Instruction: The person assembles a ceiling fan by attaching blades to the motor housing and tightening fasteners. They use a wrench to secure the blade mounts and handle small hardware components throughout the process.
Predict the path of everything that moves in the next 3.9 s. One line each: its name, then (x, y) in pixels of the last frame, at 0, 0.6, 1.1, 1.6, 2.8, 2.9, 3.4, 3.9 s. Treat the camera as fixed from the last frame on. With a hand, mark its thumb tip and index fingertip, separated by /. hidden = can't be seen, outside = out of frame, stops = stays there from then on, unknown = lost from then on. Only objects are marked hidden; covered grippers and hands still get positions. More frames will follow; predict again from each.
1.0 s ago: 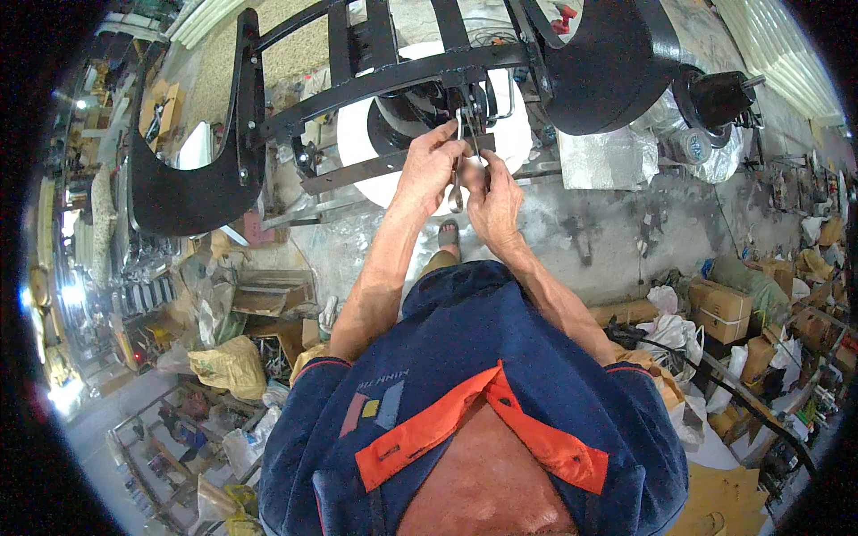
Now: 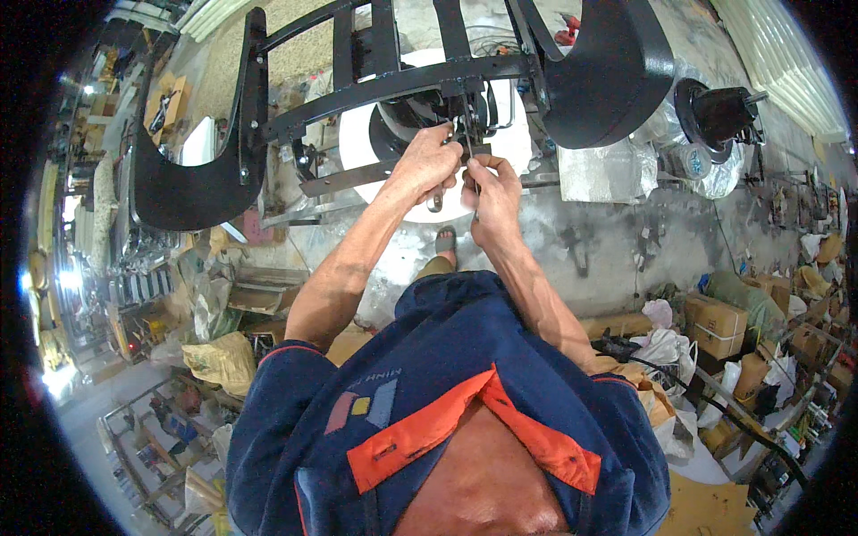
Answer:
silver combination wrench: (445, 169) (446, 167) (462, 158) (382, 209) (307, 204) (307, 204) (315, 196) (318, 197)
darker steel wrench: (472, 161) (467, 159) (469, 166) (423, 196) (318, 188) (310, 190) (290, 142) (294, 101)
left hand: (454, 155)/(463, 151) (454, 141)/(456, 136) (477, 174)/(454, 122) (387, 213)/(371, 197) (303, 185)/(306, 165) (302, 183)/(308, 164) (307, 179)/(315, 163) (307, 180)/(315, 163)
right hand: (471, 164)/(473, 162) (467, 162)/(469, 162) (474, 158)/(467, 163) (428, 211)/(431, 205) (319, 210)/(324, 189) (310, 217)/(313, 192) (283, 142)/(288, 136) (276, 102)/(302, 111)

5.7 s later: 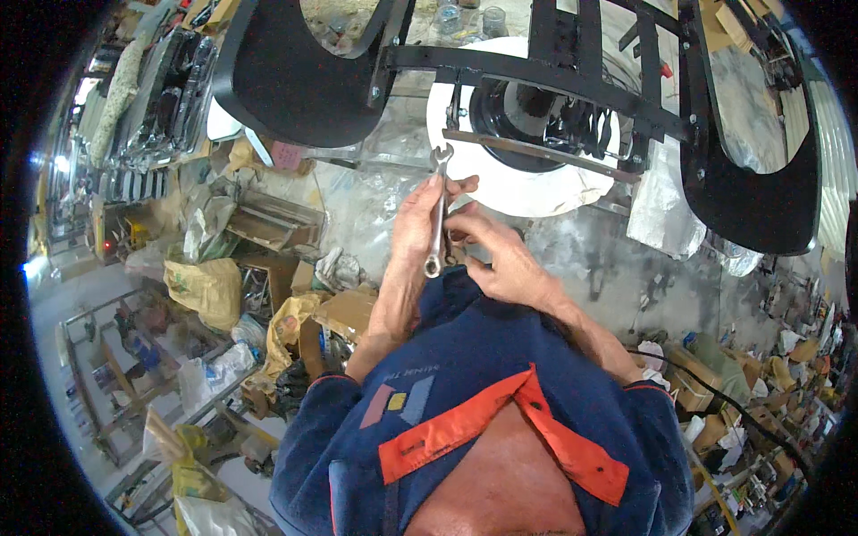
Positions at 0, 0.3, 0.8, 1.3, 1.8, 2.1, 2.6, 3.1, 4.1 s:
silver combination wrench: (438, 210) (483, 192) (495, 182) (497, 166) (473, 159) (473, 159) (473, 141) (453, 132) (502, 140)
darker steel wrench: (448, 239) (454, 203) (461, 160) (458, 164) (457, 151) (459, 148) (463, 137) (460, 113) hidden
left hand: (438, 177)/(460, 187) (485, 173)/(495, 173) (463, 163)/(472, 163) (460, 148)/(460, 137) (459, 152)/(456, 132) (459, 154)/(458, 134) (462, 157)/(463, 136) (473, 155)/(466, 139) (494, 136)/(506, 129)
right hand: (461, 248)/(452, 231) (482, 218)/(470, 209) (489, 194)/(481, 192) (497, 178)/(488, 176) (472, 164)/(461, 166) (471, 159)/(462, 175) (480, 152)/(482, 126) (436, 126)/(450, 141) (447, 214)/(471, 182)

